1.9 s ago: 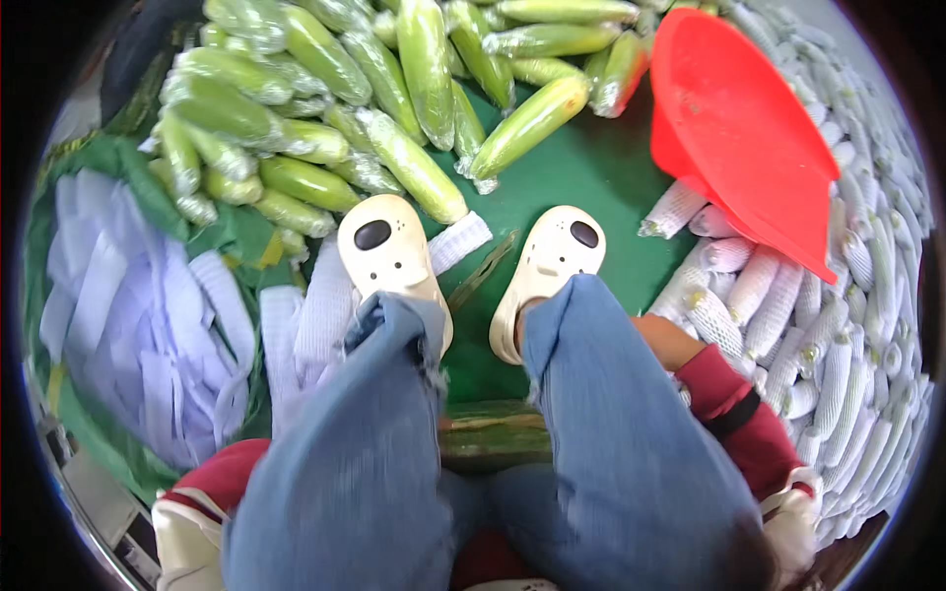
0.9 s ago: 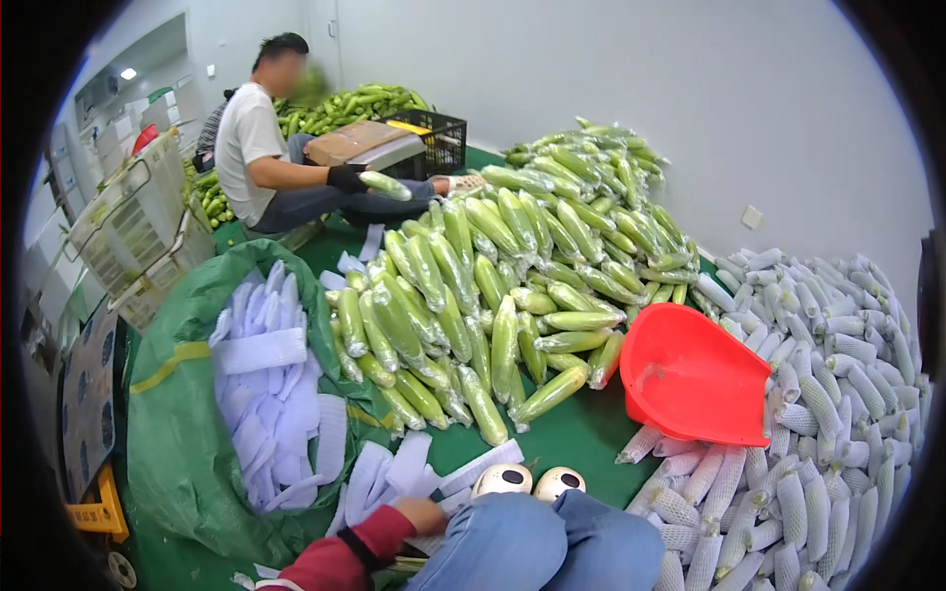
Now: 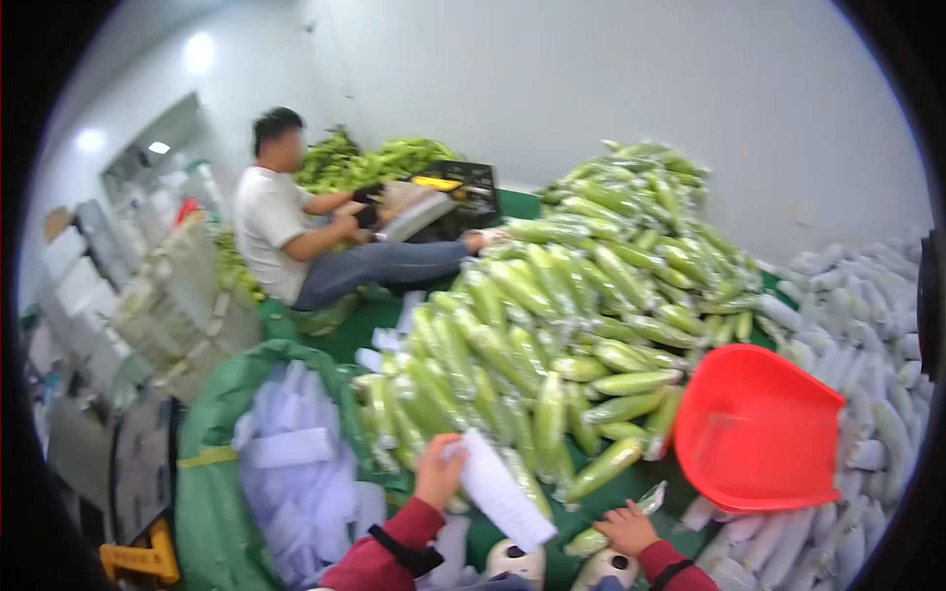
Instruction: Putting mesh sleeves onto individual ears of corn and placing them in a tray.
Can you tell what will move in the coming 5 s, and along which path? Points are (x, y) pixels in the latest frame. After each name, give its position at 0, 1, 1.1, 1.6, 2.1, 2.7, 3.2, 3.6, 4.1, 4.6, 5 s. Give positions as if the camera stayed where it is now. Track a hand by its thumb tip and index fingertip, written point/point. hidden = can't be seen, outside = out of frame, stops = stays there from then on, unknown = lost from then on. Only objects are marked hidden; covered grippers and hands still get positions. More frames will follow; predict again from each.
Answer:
red plastic scoop tray: (757, 431) (757, 431) (757, 431) (757, 431) (757, 431) (757, 431) (757, 431) (757, 431) (736, 461) stops
plastic-wrapped ear of corn: (612, 525) (616, 503) (616, 503) (617, 507) (604, 534) (587, 547) (736, 429) (684, 449) stops
white foam mesh sleeve: (503, 491) outside outside (588, 549) (613, 547) (582, 549) (736, 427) (684, 449) stops
white foam mesh sleeve: hidden (439, 540) (439, 540) (439, 540) (439, 540) (439, 540) (439, 540) (439, 540) (439, 540) (469, 507) (560, 538)
left hand: (472, 459)/(470, 448) (576, 533)/(572, 537) (579, 549)/(580, 554) (580, 532)/(588, 527) (589, 506)/(592, 516) (574, 486)/(582, 488) (646, 494)/(680, 474) (472, 487)/(490, 478) (433, 537)/(428, 529) (462, 512)/(458, 465) (542, 498)/(544, 478)
right hand: (609, 538)/(597, 528) (566, 563)/(555, 566) (590, 555)/(576, 556) (599, 544)/(598, 532) (616, 523)/(605, 522) (607, 507)/(595, 503) (735, 424)/(747, 405) (719, 488)/(725, 463) (694, 558)/(699, 526) (567, 538)/(562, 507) (555, 500)/(552, 476)

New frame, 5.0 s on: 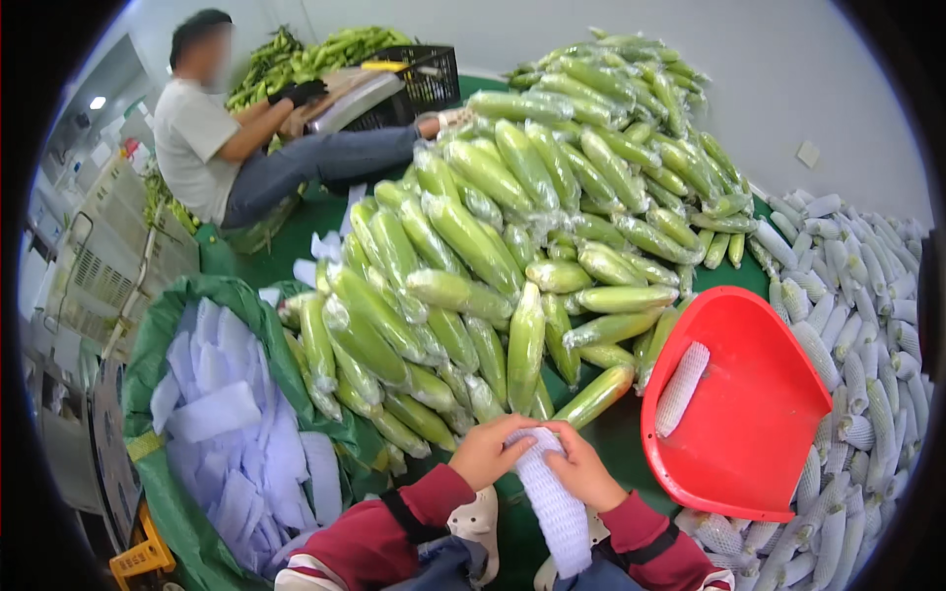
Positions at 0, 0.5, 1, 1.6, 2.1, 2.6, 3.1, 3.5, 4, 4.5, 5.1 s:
plastic-wrapped ear of corn: (485, 402) (485, 402) (494, 423) (523, 457) (552, 465) (718, 411) (696, 406) stops
white foam mesh sleeve: (551, 498) (528, 504) (526, 484) (523, 455) (548, 461) (719, 408) (696, 406) stops
plastic-wrapped ear of corn: (594, 399) (594, 399) (594, 399) (594, 399) (594, 399) (594, 399) (594, 399) (585, 410) (518, 446) stops
white foam mesh sleeve: hidden hidden hidden hidden hidden hidden hidden (422, 497) (504, 500) (516, 532) (526, 498)
left hand: (529, 449)/(531, 423) (527, 511)/(542, 502) (503, 465)/(508, 433) (508, 433)/(512, 434) (514, 432)/(523, 433) (432, 528)/(435, 497) (428, 530)/(428, 514) (387, 480)/(386, 472) (486, 450)/(491, 449) (523, 504)/(518, 496) (508, 490)/(519, 481)
right hand: (545, 453)/(540, 421) (558, 465)/(546, 469) (542, 469)/(529, 448) (544, 432)/(538, 435) (560, 438)/(563, 421) (731, 416)/(723, 393) (580, 461)/(591, 425) (565, 414)/(587, 399) (519, 461)/(507, 445) (519, 520)/(512, 511) (538, 468)/(525, 469)

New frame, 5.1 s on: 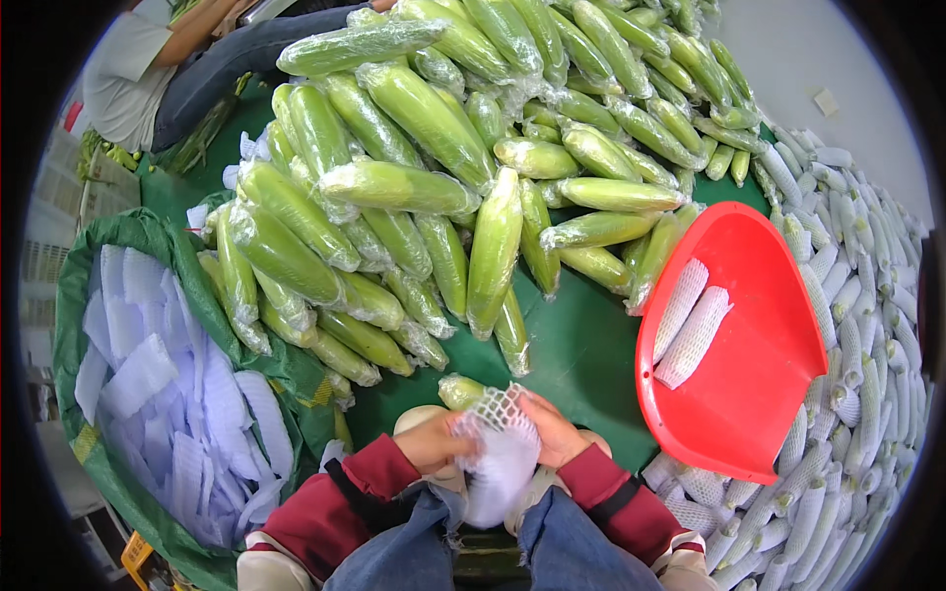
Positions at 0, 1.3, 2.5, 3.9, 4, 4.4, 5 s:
plastic-wrapped ear of corn: (473, 397) hidden (569, 464) (721, 368) stops
white foam mesh sleeve: (498, 455) (522, 435) (552, 437) (721, 368) stops
bunch of foam mesh sleeves: (151, 384) (151, 384) (151, 384) (151, 384) (151, 384) (134, 339) (147, 337)
left hand: (476, 427)/(489, 414) (494, 386)/(497, 385) (498, 376)/(508, 337) (212, 396)/(198, 376) (185, 380)/(166, 370) (174, 338)/(124, 297) (190, 363)/(160, 316)
right hand: (512, 401)/(496, 401) (552, 389)/(545, 389) (601, 418)/(541, 426) unknown

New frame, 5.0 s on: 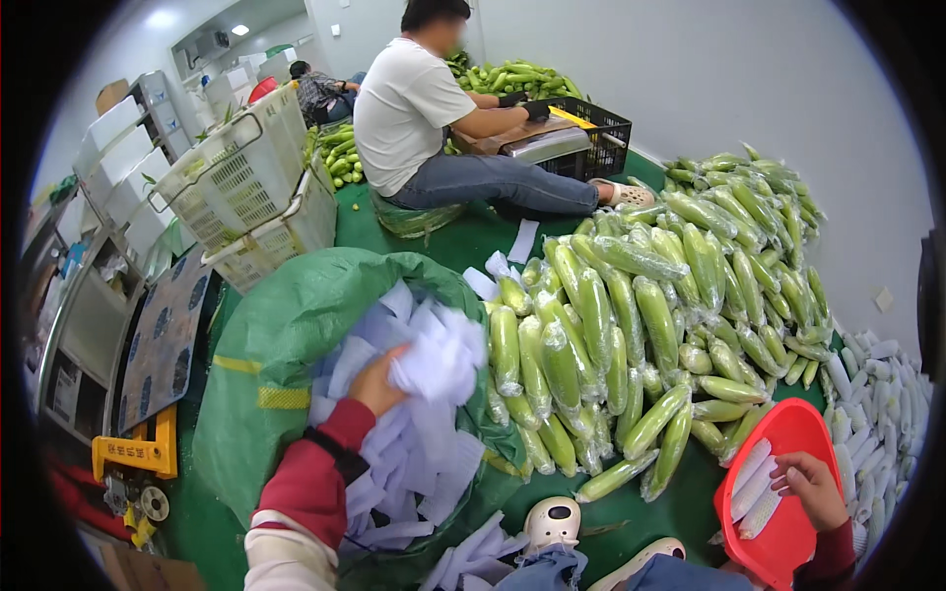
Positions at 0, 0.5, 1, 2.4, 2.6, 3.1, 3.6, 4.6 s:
bunch of foam mesh sleeves: (433, 359) (434, 430) (439, 436) hidden hidden hidden (534, 427) (534, 427)
white foam mesh sleeve: hidden hidden hidden (562, 509) (541, 494) (545, 496) (624, 531) (668, 525)
left hand: (417, 395)/(410, 347) (400, 459)/(428, 442) (439, 437)/(434, 419) (602, 436)/(609, 398) (578, 416)/(585, 384) (579, 417)/(582, 387) (654, 458)/(658, 447) (722, 468)/(714, 475)
right hand: (791, 474)/(780, 464) (793, 558)/(786, 548) (781, 590)/(776, 580) outside outside unknown

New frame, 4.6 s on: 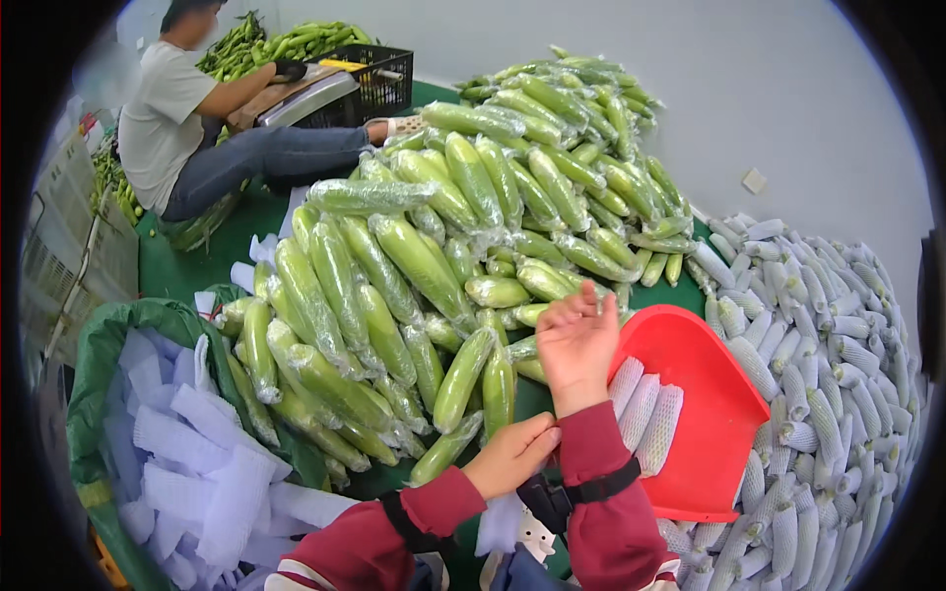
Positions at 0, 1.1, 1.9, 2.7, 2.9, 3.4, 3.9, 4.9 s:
white foam mesh sleeve: (500, 525) (511, 548) (431, 357) (433, 395) (437, 400) (450, 397) (482, 517) (502, 515)
left hand: (555, 437)/(550, 445) (563, 453)/(563, 459) (367, 292)/(373, 298) (446, 333)/(446, 323) (452, 355)/(457, 336) (445, 350)/(441, 350) (454, 489)/(450, 485) (515, 444)/(527, 440)
right hand: (607, 290)/(587, 284) (564, 305)/(551, 309) (482, 395)/(470, 406) (389, 452)/(379, 460) (387, 455)/(376, 461) (510, 436)/(492, 422) (462, 496)/(453, 492) (542, 418)/(525, 425)

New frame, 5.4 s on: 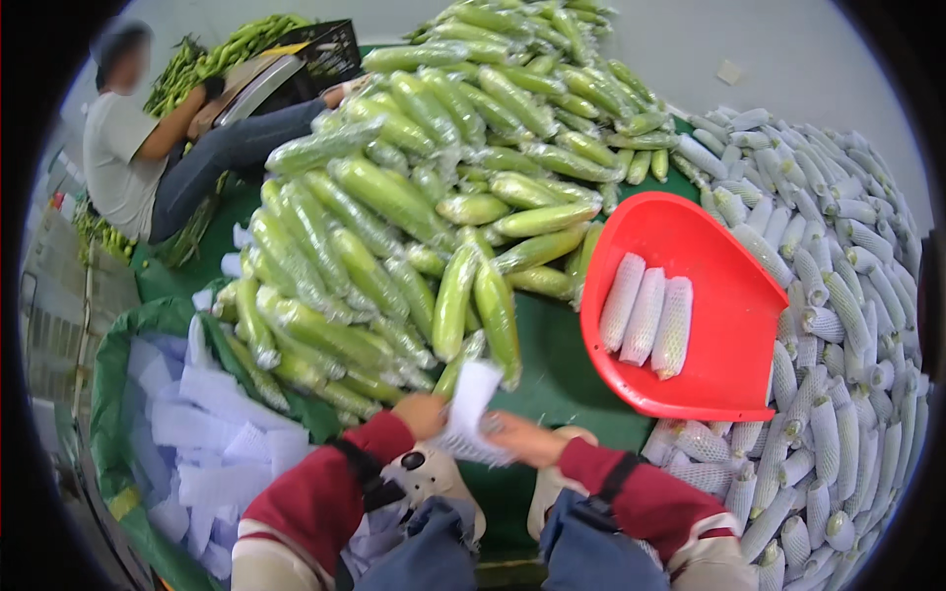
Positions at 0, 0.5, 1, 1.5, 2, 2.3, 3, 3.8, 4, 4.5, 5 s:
white foam mesh sleeve: (470, 414) (542, 427) (503, 410) (545, 418) (552, 428) (522, 450) (523, 414) (652, 348) (710, 326) (698, 328) (698, 328)
plastic-wrapped ear of corn: hidden hidden hidden hidden hidden hidden (528, 414) (651, 350) (710, 328) (698, 328) (698, 328)
white foam mesh sleeve: hidden hidden (292, 482) (292, 482) (292, 482) (292, 482) (292, 482) (297, 493) (315, 500) (502, 441) (554, 447)
left hand: (453, 416)/(451, 405) (508, 407)/(514, 414) (489, 385)/(501, 386) (517, 387)/(520, 389) (506, 388)/(513, 400) (504, 399)/(505, 407) (495, 393)/(505, 404) (287, 482)/(273, 452) (308, 494)/(297, 462) (436, 389)/(430, 375) (522, 427)/(531, 424)
right hand: (490, 436)/(480, 425) (540, 412)/(521, 414) (524, 396)/(520, 395) (551, 403)/(542, 398) (539, 388)/(525, 391) (540, 399)/(527, 402) (534, 390)/(524, 392) (654, 359)/(657, 311) (705, 331)/(726, 305) (506, 369)/(486, 332) (542, 388)/(527, 385)

